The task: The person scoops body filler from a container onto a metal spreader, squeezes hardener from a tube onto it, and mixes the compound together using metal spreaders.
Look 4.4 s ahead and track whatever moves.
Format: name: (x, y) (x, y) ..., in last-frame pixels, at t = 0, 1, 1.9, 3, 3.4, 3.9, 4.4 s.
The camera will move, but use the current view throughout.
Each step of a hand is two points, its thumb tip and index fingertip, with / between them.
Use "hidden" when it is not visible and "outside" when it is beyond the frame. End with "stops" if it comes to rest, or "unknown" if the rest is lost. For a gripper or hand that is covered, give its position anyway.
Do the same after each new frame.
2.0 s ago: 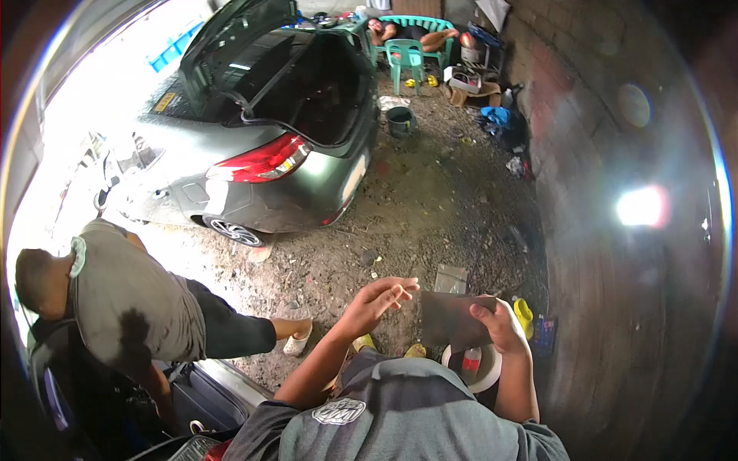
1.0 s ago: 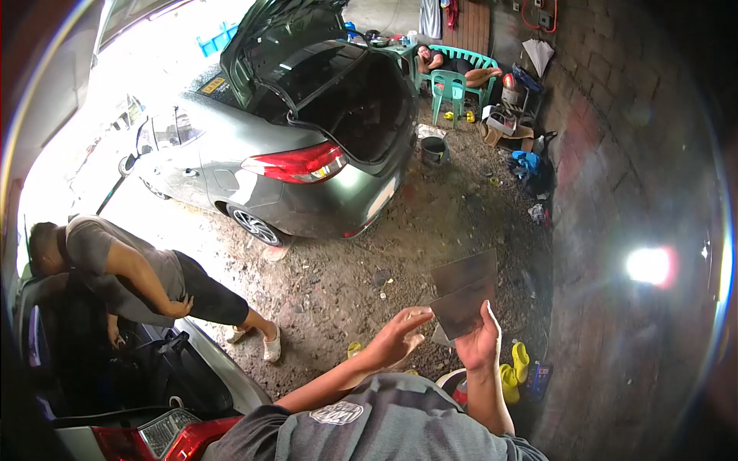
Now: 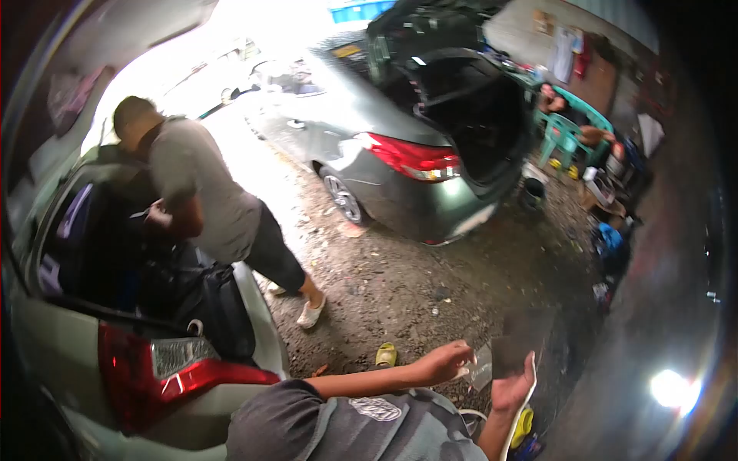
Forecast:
larger metal spreader: (527, 332) (502, 327) (469, 335) (536, 332) (574, 261) (584, 192) (581, 171)
smaller metal spreader: (511, 355) (481, 346) (458, 365) (528, 337) (598, 274) (580, 217) (589, 180)
left hand: (464, 370)/(472, 363) (484, 361)/(491, 345) (464, 358)/(476, 322) (524, 354)/(534, 342) (567, 268)/(575, 259) (574, 195)/(575, 200) (577, 172)/(575, 174)
right hand: (535, 352)/(526, 339) (514, 346)/(499, 332) (453, 379)/(462, 350) (524, 351)/(536, 326) (605, 271)/(610, 271) (586, 213)/(582, 214) (592, 178)/(587, 181)

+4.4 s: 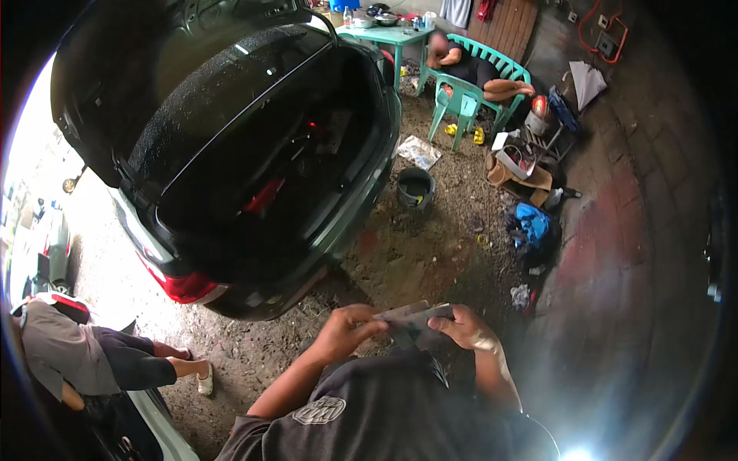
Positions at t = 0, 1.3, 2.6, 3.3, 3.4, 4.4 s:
larger metal spreader: (400, 312) hidden (329, 213) (318, 211) (320, 213) (352, 241)
smaller metal spreader: (424, 322) hidden (339, 198) (333, 195) (333, 196) (315, 174)
left hand: (383, 327)/(381, 326) (337, 190)/(333, 178) (377, 260)/(385, 260) (422, 222)/(414, 236) (429, 213)/(428, 225) (361, 251)/(352, 262)
right hand: (431, 324)/(423, 318) (398, 212)/(402, 213) (332, 197)/(330, 203) (322, 186)/(320, 196) (322, 190)/(319, 199) (308, 161)/(307, 176)

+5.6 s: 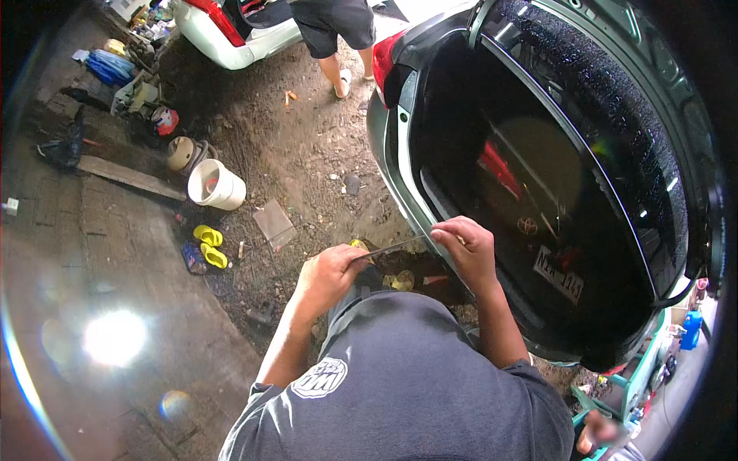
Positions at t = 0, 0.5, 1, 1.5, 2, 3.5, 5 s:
larger metal spreader: (386, 248) (373, 258) (359, 267) (333, 250) (297, 213) (136, 135) (129, 84)
smaller metal spreader: hidden hidden hidden hidden hidden (147, 130) (133, 90)
left hand: (364, 262)/(364, 255) (366, 285)/(368, 277) (331, 280)/(332, 276) (321, 274)/(322, 260) (290, 233)/(288, 245) (140, 134)/(142, 138) (127, 90)/(132, 91)
right hand: (437, 235)/(437, 228) (374, 290)/(372, 276) (416, 267)/(420, 263) (396, 305)/(382, 297) (340, 245)/(340, 239) (240, 103)/(244, 105) (130, 74)/(130, 80)

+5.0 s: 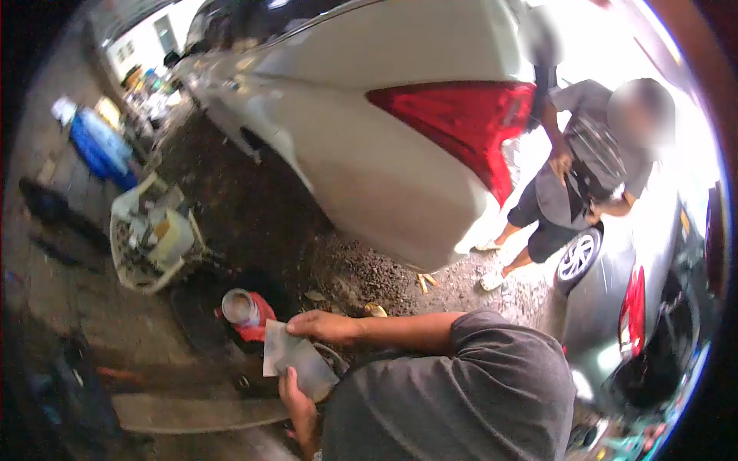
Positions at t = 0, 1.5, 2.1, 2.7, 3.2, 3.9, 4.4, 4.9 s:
larger metal spreader: (285, 349) (423, 330) (453, 314) (429, 342) (429, 337) (474, 328) (489, 325) (509, 321)
smaller metal spreader: (311, 371) (443, 349) (471, 332) (453, 354) (452, 350) hidden hidden (514, 292)
left hand: (288, 368)/(292, 363) (438, 346)/(421, 343) (469, 329)/(447, 328) (447, 360)/(433, 360) (446, 367)/(440, 352) (481, 351)/(478, 342) (490, 347)/(488, 336) (505, 328)/(501, 323)
right hand: (288, 328)/(285, 339) (485, 331)/(485, 331) (497, 350)/(498, 351) (487, 334)/(484, 333) (498, 339)/(494, 339) (499, 319)/(495, 321) (510, 306)/(496, 307) (527, 290)/(517, 295)

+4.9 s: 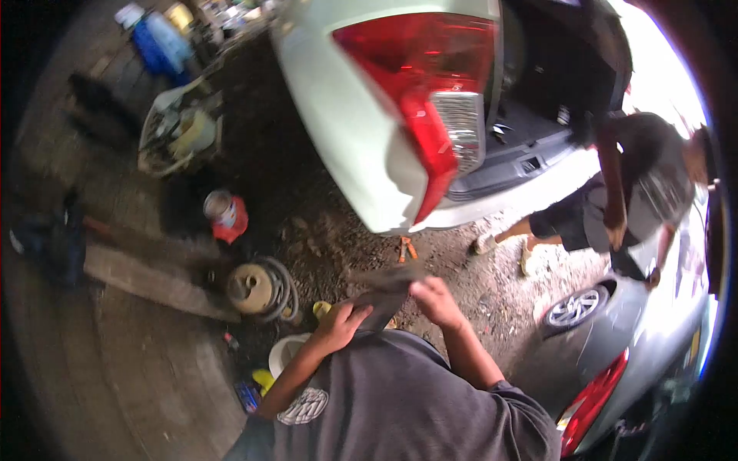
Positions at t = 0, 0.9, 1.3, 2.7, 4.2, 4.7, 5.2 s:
larger metal spreader: (377, 309) (210, 269) (179, 285) (175, 252) (197, 221) (181, 189) (139, 203)
smaller metal spreader: (394, 278) (245, 200) (222, 208) (217, 206) (197, 178) (167, 164) (127, 185)
left hand: (365, 312)/(366, 305) (188, 280)/(203, 276) (166, 292)/(176, 289) (162, 257)/(173, 260) (194, 219)/(197, 226) (168, 192)/(181, 189) (129, 208)/(138, 206)
right hand: (411, 284)/(401, 285) (247, 201)/(249, 195) (221, 206)/(226, 203) (218, 202)/(220, 201) (195, 173)/(199, 175) (166, 161)/(167, 162) (133, 173)/(126, 174)

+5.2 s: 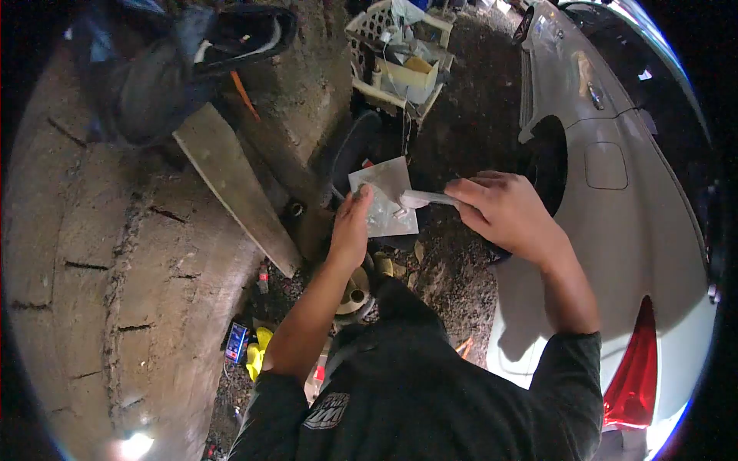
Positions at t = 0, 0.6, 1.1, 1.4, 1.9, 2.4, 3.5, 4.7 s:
larger metal spreader: (384, 197) (350, 301) (337, 324) (317, 317) (304, 312) (313, 320) (347, 216) (341, 255)
smaller metal spreader: (434, 198) (387, 303) (374, 308) (375, 289) (356, 340) (359, 310) (344, 187) (333, 232)
red hardener tube: (368, 164) (368, 164) (368, 164) (368, 164) (368, 164) (368, 164) (368, 164) (416, 145)
left hand: (363, 187)/(370, 184) (332, 300)/(336, 281) (321, 321)/(327, 304) (302, 317)/(305, 300) (295, 320)/(296, 305) (297, 322)/(297, 303) (336, 207)/(335, 211) (335, 252)/(327, 254)
right hand: (471, 208)/(456, 186) (393, 322)/(378, 317) (393, 328)/(368, 328) (396, 304)/(363, 294) (370, 356)/(348, 355) (374, 335)/(351, 324) (415, 162)/(403, 166) (415, 145)/(419, 141)

